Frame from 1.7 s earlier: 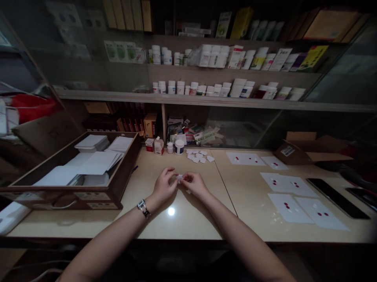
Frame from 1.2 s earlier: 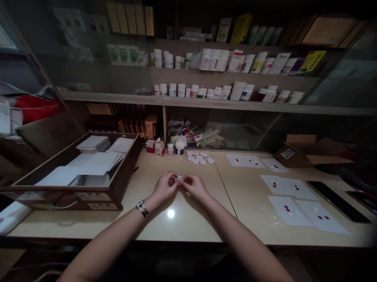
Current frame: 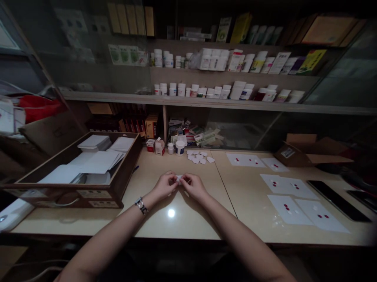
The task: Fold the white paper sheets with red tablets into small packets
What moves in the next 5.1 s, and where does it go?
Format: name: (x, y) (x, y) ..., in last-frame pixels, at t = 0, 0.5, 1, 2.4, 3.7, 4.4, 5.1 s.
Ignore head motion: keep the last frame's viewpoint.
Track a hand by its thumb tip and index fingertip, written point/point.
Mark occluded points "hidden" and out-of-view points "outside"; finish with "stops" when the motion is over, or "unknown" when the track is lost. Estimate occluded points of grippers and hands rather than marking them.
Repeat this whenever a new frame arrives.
small folded white paper packet: (178, 179) (178, 177) (178, 177) (179, 180) (180, 179) (180, 182) (180, 187)
left hand: (180, 181)/(178, 185) (177, 180)/(176, 183) (178, 180)/(176, 182) (178, 182)/(179, 183) (180, 179)/(179, 181) (181, 179)/(179, 182) (179, 198)/(181, 183)
right hand: (180, 180)/(180, 183) (182, 182)/(177, 181) (179, 182)/(177, 180) (180, 183)/(180, 186) (178, 183)/(182, 185) (180, 177)/(183, 184) (181, 194)/(180, 181)

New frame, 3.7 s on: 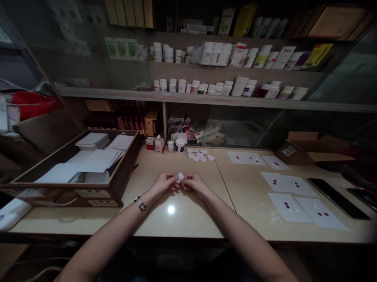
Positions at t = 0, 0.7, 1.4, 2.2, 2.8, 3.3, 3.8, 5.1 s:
small folded white paper packet: (180, 178) (180, 180) (180, 186) (178, 184) (210, 152) stops
white paper sheet with red tablets: (237, 157) (237, 157) (237, 157) (237, 157) (237, 157) (237, 157) (237, 157) (183, 188)
left hand: (180, 177)/(179, 179) (181, 178)/(179, 181) (179, 196)/(181, 181) (162, 175)/(165, 162) (168, 176)/(171, 167) (168, 176)/(173, 169) (173, 178)/(176, 173) (172, 181)/(178, 179)
right hand: (178, 181)/(182, 183) (180, 175)/(183, 182) (182, 192)/(180, 179) (180, 188)/(179, 179) (211, 155)/(212, 154) (221, 148)/(220, 148) (243, 170)/(241, 170) (178, 212)/(181, 208)

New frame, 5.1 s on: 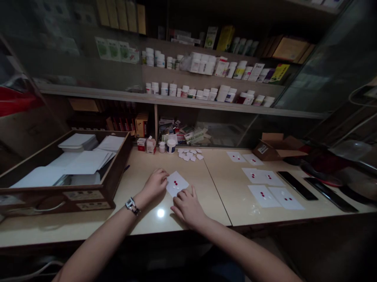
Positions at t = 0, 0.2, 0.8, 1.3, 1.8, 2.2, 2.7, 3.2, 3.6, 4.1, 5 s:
left hand: (165, 179)/(171, 177) (172, 186)/(172, 183) (168, 193)/(172, 193) (170, 192)/(173, 191) (171, 193)/(173, 192) (172, 191)/(173, 190) (170, 191)/(172, 190) (169, 191)/(172, 190) (172, 196)/(171, 192) (171, 192)/(170, 195) (170, 180)/(170, 182)
right hand: (171, 208)/(174, 204) (175, 202)/(175, 199) (184, 191)/(180, 191) (183, 191)/(180, 193) (182, 191)/(178, 192) (182, 190)/(178, 190) (181, 188)/(178, 187) (181, 186)/(176, 181) (183, 187)/(181, 189) (182, 193)/(182, 195) (179, 179)/(179, 182)

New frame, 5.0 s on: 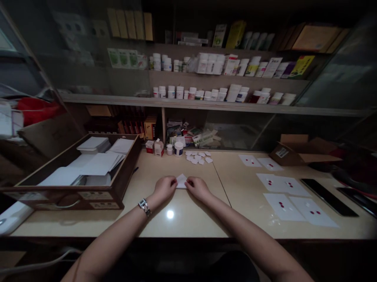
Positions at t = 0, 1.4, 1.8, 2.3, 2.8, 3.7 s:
left hand: (176, 183)/(177, 185) (178, 185)/(179, 180) (179, 184)/(180, 178) (179, 183)/(181, 183) (184, 193)/(186, 181) (186, 200)/(185, 183)
right hand: (186, 183)/(186, 185) (186, 185)/(185, 178) (185, 183)/(185, 177) (189, 184)/(185, 181) (186, 189)/(184, 186) (186, 201)/(188, 187)

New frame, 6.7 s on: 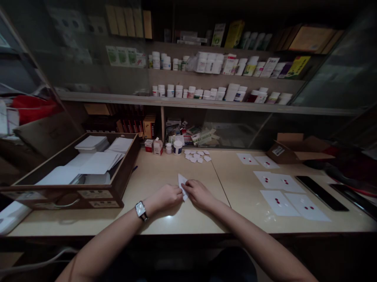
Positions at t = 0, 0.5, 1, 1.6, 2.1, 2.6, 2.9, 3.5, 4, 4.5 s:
right hand: (187, 192)/(181, 187) (189, 193)/(181, 187) (189, 194)/(181, 187) (185, 192)/(182, 190) (185, 190)/(183, 192) (185, 185)/(186, 187) (186, 184)/(186, 186) (185, 182)/(186, 184) (183, 197)/(182, 185) (186, 197)/(187, 186)

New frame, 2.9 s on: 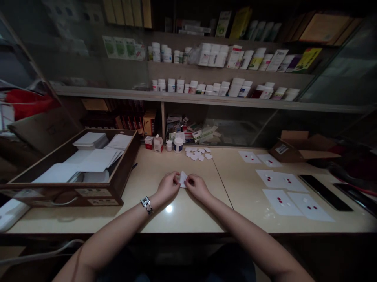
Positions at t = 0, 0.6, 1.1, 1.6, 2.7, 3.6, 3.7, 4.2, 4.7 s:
white paper sheet with red tablets: (183, 179) (184, 178) (184, 178) (186, 181) (185, 180) (178, 175) (177, 174) (179, 174) (182, 172)
left hand: (178, 183)/(181, 177) (180, 187)/(185, 186) (180, 188)/(186, 188) (181, 189)/(185, 190) (182, 185)/(181, 183) (184, 184)/(182, 183) (184, 183)/(181, 182) (181, 180)/(181, 177) (183, 176)/(181, 177)
right hand: (186, 182)/(187, 184) (186, 181)/(187, 183) (183, 195)/(182, 184) (186, 196)/(188, 184) (188, 180)/(186, 178) (181, 180)/(177, 177) (182, 180)/(177, 175) (186, 181)/(181, 180) (185, 176)/(186, 165)

